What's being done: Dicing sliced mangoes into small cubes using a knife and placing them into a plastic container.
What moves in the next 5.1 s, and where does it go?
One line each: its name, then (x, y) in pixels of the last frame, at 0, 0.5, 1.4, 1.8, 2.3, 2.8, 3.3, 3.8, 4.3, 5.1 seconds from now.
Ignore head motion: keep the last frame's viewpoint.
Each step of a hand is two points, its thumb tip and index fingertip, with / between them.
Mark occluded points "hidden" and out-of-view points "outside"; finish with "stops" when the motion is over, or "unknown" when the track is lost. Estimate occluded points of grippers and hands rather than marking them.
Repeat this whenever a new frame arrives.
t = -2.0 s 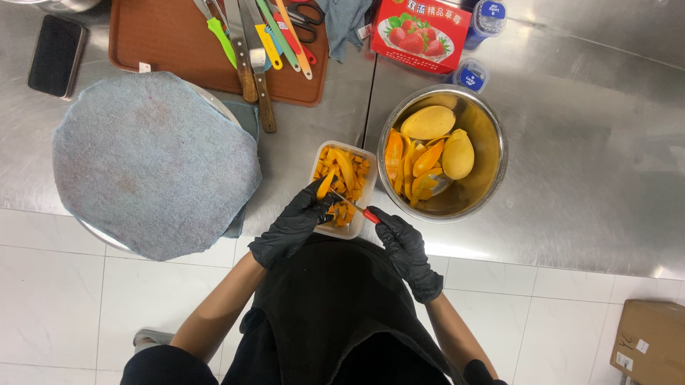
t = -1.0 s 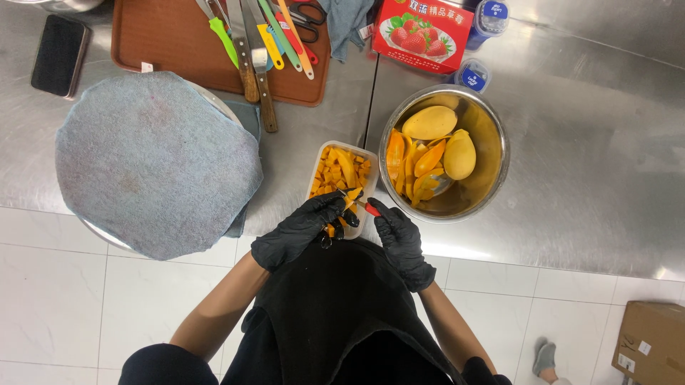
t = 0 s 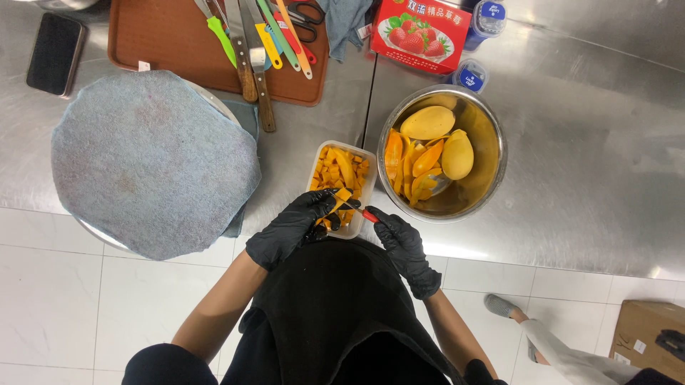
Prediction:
red-handled paring knife: (359, 210) (358, 204) (358, 210) (354, 217) (358, 216) (355, 221) (358, 220) (361, 215) (357, 226) (381, 200)
left hand: (336, 201)/(346, 201) (338, 205)/(348, 196) (337, 210)/(349, 199) (323, 206)/(329, 186) (331, 211)/(343, 190) (324, 219)/(339, 185) (337, 219)/(348, 187) (329, 218)/(337, 178) (328, 226)/(343, 175) (339, 185)/(351, 167)
right hand: (375, 226)/(372, 209) (372, 219)/(369, 200) (372, 225)/(371, 204) (373, 233)/(369, 221) (374, 229)/(369, 210) (374, 236)/(369, 223) (376, 235)/(371, 218) (378, 232)/(375, 215) (375, 239)/(369, 224) (400, 229)/(397, 216)

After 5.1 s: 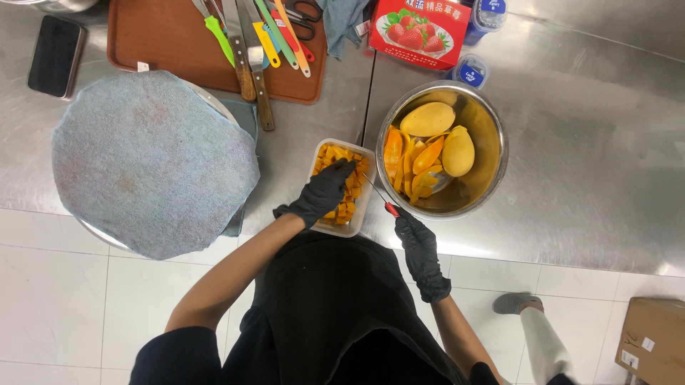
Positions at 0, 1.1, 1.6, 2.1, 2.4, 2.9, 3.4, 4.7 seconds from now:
red-handled paring knife: (382, 198) (384, 206) (370, 205) (362, 209) (362, 208) (358, 211) (357, 208) (351, 204)
long mango slice: hidden (351, 203) (343, 216) (327, 208) (337, 219) (328, 212) (335, 216) (327, 212)
left hand: (340, 183)/(351, 165) (353, 192)/(364, 191) (345, 209)/(354, 197) (333, 196)/(339, 186) (339, 212)/(345, 199) (334, 205)/(334, 193) (340, 213)/(348, 203) (322, 208)/(329, 193)
right hand: (401, 226)/(398, 214) (400, 231)/(398, 214) (384, 225)/(381, 207) (380, 228)/(377, 213) (377, 226)/(374, 210) (376, 229)/(372, 213) (374, 224)/(370, 208) (369, 220)/(367, 204)

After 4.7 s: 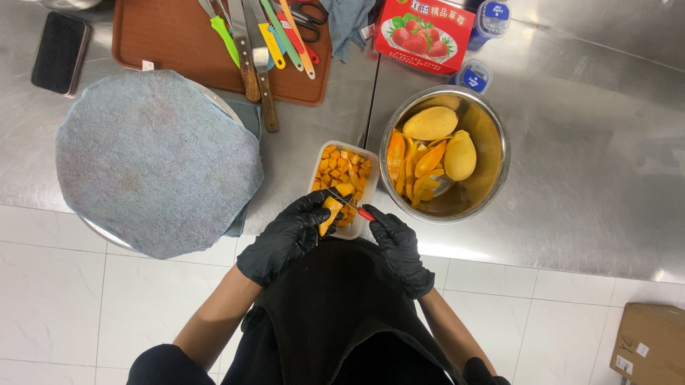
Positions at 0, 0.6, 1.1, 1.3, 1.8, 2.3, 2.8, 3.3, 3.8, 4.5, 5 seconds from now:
red-handled paring knife: (354, 207) (357, 217) (357, 215) (357, 212) (360, 219) (357, 215) (353, 220) (354, 220) (356, 220) (355, 219) (373, 199)
long mango slice: (330, 215) (332, 209) (344, 215) (339, 208) (340, 202) (345, 209) (332, 200) (344, 211) (337, 200) (347, 205) hidden
left hand: (326, 212)/(332, 196) (332, 212)/(337, 190) (342, 222)/(353, 197) (334, 219)/(340, 194) (334, 212)/(341, 190) (339, 220)/(347, 198) (326, 211)/(331, 192) (338, 219)/(347, 201) (329, 213)/(334, 192) (336, 219)/(343, 199) (336, 210)/(334, 184)
right hand: (372, 224)/(370, 208) (373, 234)/(368, 220) (371, 230)/(368, 213) (373, 228)/(367, 214) (376, 237)/(372, 220) (371, 232)/(368, 214) (370, 238)/(363, 224) (370, 237)/(366, 220) (372, 234)/(363, 221) (369, 235)/(363, 219) (391, 225)/(385, 215)

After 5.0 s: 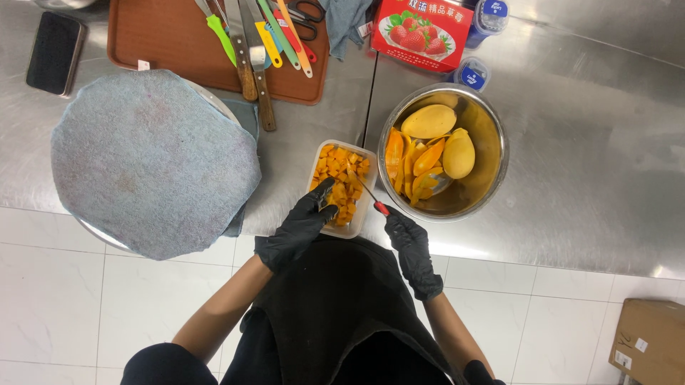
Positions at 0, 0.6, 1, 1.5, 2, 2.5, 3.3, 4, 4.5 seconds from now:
red-handled paring knife: (372, 197) (390, 195) (390, 194) (378, 207) (373, 208) (360, 205) (357, 216) stops
short mango slice: hidden hidden hidden (347, 198) (351, 201) (344, 207) (333, 203) (335, 201) (344, 205)
left hand: (335, 209)/(334, 182) (356, 193)/(362, 167) (349, 199)/(344, 193) (342, 190)/(354, 191) (339, 197)/(350, 194) (338, 204)/(350, 200) (325, 208)/(330, 199) (327, 211)/(333, 198) (333, 218)/(343, 199)
right hand: (391, 223)/(384, 213) (406, 225)/(400, 225) (405, 225)/(399, 227) (394, 228)/(391, 214) (385, 228)/(385, 209) (373, 221)/(370, 201) (372, 231)/(369, 215) stops

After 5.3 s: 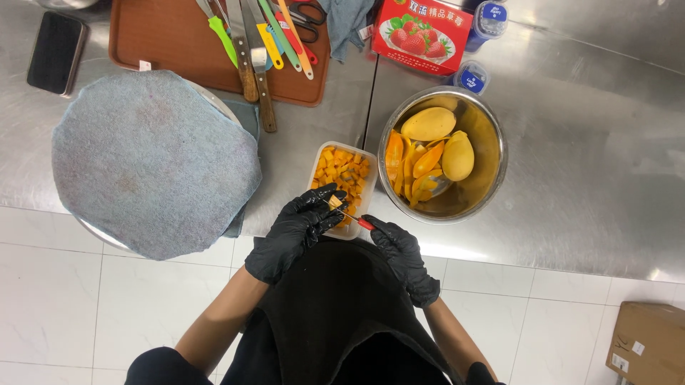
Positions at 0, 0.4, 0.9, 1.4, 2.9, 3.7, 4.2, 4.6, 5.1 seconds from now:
red-handled paring knife: (355, 218) (354, 216) (371, 202) (383, 201) (384, 196) stops
plastic container of mango cubes: (341, 190) (341, 190) (340, 191) (337, 191) (340, 173) (340, 174) (340, 174) (342, 179) (340, 183)
left hand: (328, 208)/(334, 189) (340, 219)/(345, 199) (347, 213)/(324, 177) (354, 229)/(351, 198) (334, 187)/(338, 180) (346, 169)/(353, 154) (360, 185)/(359, 160) (356, 177)/(354, 148) (344, 196)/(346, 185)
right hand: (371, 234)/(367, 218) (370, 231)/(368, 214) (389, 226)/(383, 216) (401, 228)/(394, 225) (402, 221)/(394, 229) (401, 220)/(394, 230) (403, 219)/(394, 230) (402, 218)/(393, 223) (401, 220)/(393, 221)

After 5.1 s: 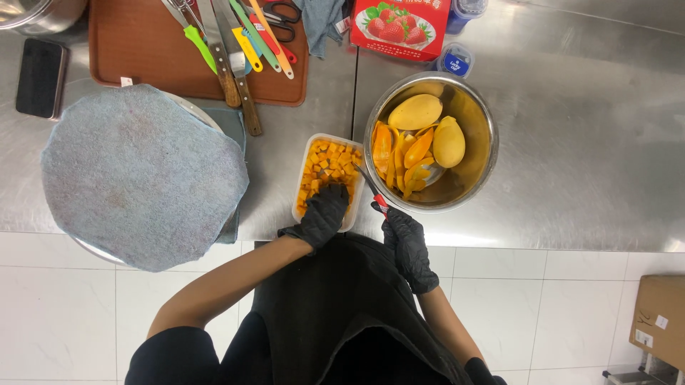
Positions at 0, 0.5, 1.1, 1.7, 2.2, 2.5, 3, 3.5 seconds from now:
left hand: (333, 195)/(334, 185) (337, 190)/(339, 181) (333, 196)/(333, 190) (339, 183)/(343, 171) (331, 214)/(337, 205) (331, 197)/(341, 183) (337, 200)/(337, 186) (330, 192)/(335, 183)

